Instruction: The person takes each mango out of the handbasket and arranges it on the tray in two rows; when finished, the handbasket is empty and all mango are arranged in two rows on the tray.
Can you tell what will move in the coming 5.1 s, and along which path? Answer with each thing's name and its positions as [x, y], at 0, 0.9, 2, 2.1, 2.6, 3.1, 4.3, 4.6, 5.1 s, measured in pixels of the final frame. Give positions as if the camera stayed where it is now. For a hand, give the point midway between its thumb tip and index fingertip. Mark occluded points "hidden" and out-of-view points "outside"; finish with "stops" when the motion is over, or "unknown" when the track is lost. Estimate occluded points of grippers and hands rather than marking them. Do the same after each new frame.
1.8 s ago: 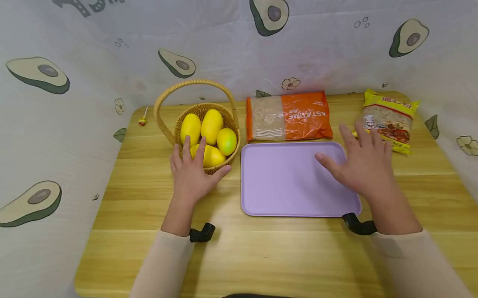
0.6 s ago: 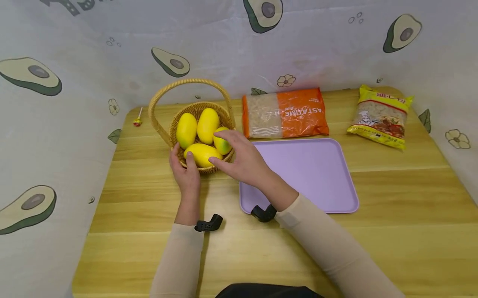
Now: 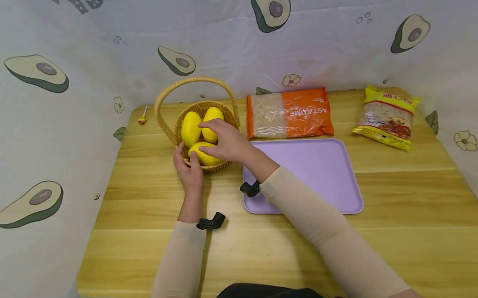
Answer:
yellow mango: [205, 154] [203, 152] [201, 153] [201, 152] [198, 145] [199, 128] [264, 135] [259, 137] [254, 144]
right hand: [207, 137] [207, 149] [207, 152] [207, 152] [205, 143] [205, 129] [280, 121] [273, 123] [267, 129]

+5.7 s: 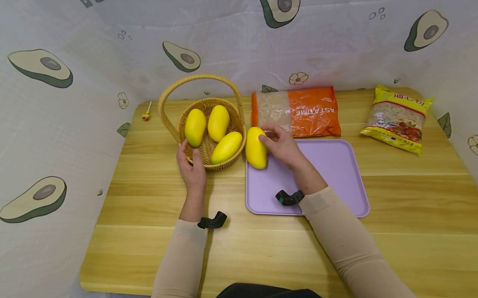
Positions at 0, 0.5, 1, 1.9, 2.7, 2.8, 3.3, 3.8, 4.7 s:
yellow mango: [227, 147] [227, 147] [227, 147] [227, 147] [227, 147] [227, 147] [219, 150] [219, 149] [214, 145]
right hand: [270, 132] [271, 132] [271, 133] [245, 160] [225, 151] [225, 152] [226, 152] [228, 151] [222, 143]

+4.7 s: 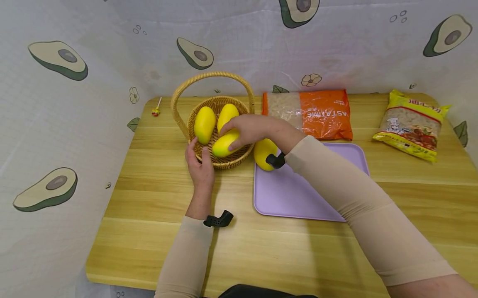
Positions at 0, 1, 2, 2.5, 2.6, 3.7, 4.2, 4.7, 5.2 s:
yellow mango: [226, 143] [256, 156] [328, 149] [335, 146] [334, 148] [331, 154] stops
right hand: [232, 142] [260, 150] [335, 136] [344, 128] [342, 131] [337, 136] [341, 136] [341, 129] [298, 153]

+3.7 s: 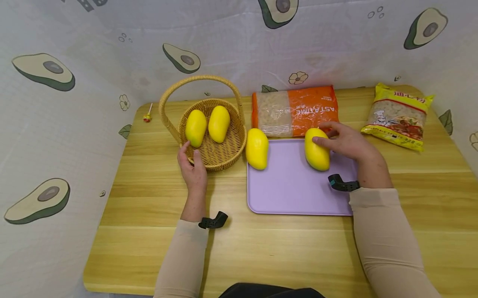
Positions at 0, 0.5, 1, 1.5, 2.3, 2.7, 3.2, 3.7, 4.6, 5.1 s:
yellow mango: [219, 123] [219, 123] [219, 123] [219, 123] [219, 123] [219, 123] [216, 120] [217, 120] [217, 119] [214, 111]
right hand: [326, 132] [329, 131] [328, 124] [287, 151] [221, 134] [216, 116] [216, 112] [217, 113] [220, 115] [220, 108]

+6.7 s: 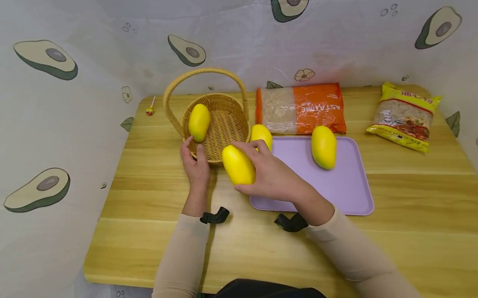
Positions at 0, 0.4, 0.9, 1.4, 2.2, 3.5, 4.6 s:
yellow mango: [238, 166] [265, 174] [264, 184] [261, 187] [261, 186] [258, 189] [258, 189]
right hand: [242, 166] [269, 172] [265, 177] [262, 180] [262, 177] [282, 165] [206, 134]

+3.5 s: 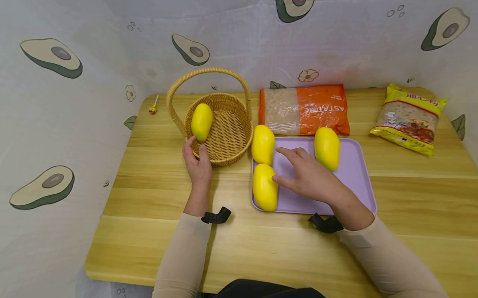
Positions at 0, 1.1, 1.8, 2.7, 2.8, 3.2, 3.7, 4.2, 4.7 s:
yellow mango: [202, 122] [202, 122] [201, 122] [201, 122] [201, 122] [201, 121] [201, 118] [205, 117] [218, 140]
right hand: [284, 166] [209, 134] [207, 106] [206, 110] [206, 110] [206, 111] [208, 107] [209, 106] [219, 135]

